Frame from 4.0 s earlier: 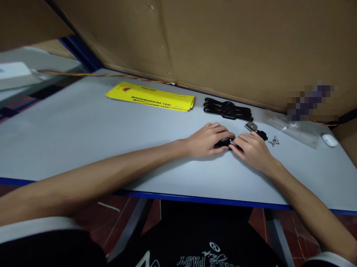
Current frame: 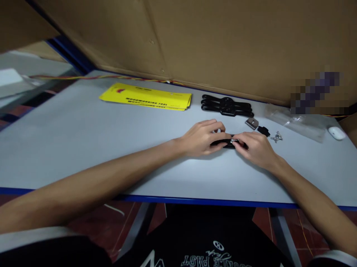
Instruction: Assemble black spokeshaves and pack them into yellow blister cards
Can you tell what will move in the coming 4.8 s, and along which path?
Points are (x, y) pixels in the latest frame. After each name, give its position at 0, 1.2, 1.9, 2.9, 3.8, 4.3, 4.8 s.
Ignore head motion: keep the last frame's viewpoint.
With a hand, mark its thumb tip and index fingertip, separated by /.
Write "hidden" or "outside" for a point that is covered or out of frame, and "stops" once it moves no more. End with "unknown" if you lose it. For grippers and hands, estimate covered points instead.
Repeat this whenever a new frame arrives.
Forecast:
right hand: (235, 141)/(231, 143) (237, 138)/(233, 139) (233, 141)/(231, 142) (235, 143)/(237, 149) (234, 141)/(234, 142) (232, 142)/(235, 146) (235, 141)/(230, 139)

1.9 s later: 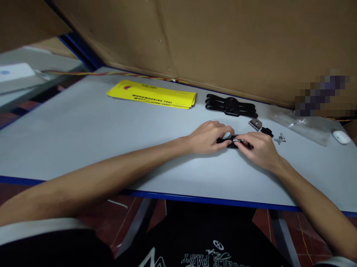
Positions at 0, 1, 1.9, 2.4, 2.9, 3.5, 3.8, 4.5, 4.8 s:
right hand: (237, 141)/(234, 142) (238, 143)/(240, 149) (238, 142)/(237, 142) (235, 143)/(238, 147) (239, 142)/(233, 140) (238, 142)/(237, 147) (238, 143)/(231, 144) (239, 148)/(231, 147) (241, 145)/(231, 142)

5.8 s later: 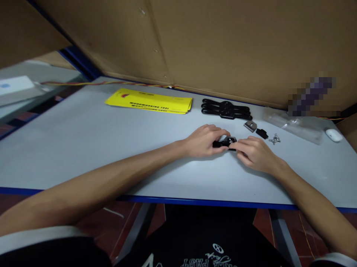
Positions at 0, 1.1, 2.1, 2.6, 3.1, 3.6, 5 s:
right hand: (238, 149)/(229, 150) (234, 143)/(229, 141) (236, 142)/(235, 144) (232, 140)/(234, 146) (238, 143)/(226, 142) (235, 142)/(227, 140) (236, 143)/(232, 137)

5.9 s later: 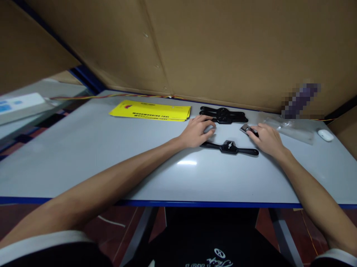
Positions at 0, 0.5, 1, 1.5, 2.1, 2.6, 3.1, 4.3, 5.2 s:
small silver thumbscrew: (230, 145) (230, 145) (230, 145) (230, 145) (229, 146) (229, 146) (232, 150) stops
black spokeshave: (224, 120) (223, 125) (221, 136) (229, 137) (233, 139) (234, 139) (235, 141) (234, 141) (232, 140)
slotted steel blade: (245, 129) (246, 129) (246, 129) (246, 129) (237, 136) (236, 134) (236, 136) (234, 137) (231, 135)
left hand: (213, 130)/(215, 127) (212, 127)/(212, 128) (212, 131)/(213, 132) (216, 139)/(216, 139) (217, 145)/(221, 144) (219, 144)/(220, 145) (219, 148)/(222, 151) (220, 146)/(224, 148) (220, 146)/(221, 147)
right hand: (248, 132)/(249, 132) (248, 133)/(249, 130) (248, 132)/(250, 128) (248, 132)/(250, 127) (239, 136)/(237, 135) (238, 135)/(236, 134) (236, 139)/(237, 137) (239, 135)/(234, 136) (258, 131)/(256, 130)

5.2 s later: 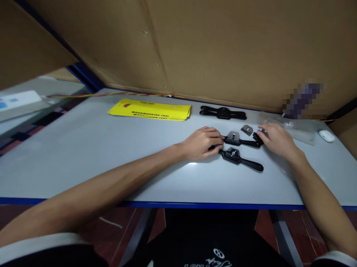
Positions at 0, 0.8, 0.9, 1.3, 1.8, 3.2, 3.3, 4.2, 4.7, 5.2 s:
small black cap plate: (257, 137) (257, 134) (255, 133) (235, 139) stops
small silver thumbscrew: hidden hidden hidden hidden hidden (247, 135) (242, 138) (238, 140) (238, 139) (236, 136)
left hand: (221, 146)/(221, 147) (221, 144)/(221, 146) (221, 144)/(221, 146) (222, 144)/(223, 145) (222, 146)/(228, 141) (229, 141)/(234, 131) (229, 142)/(234, 132) (229, 140)/(233, 133) stops
right hand: (259, 132)/(257, 130) (258, 136)/(258, 136) (257, 134)/(256, 135) (232, 139)/(230, 139) (263, 138)/(260, 136) (250, 134)/(242, 136) (246, 136)/(238, 139) (241, 142)/(235, 142) (242, 139)/(237, 142) (240, 138)/(232, 136)

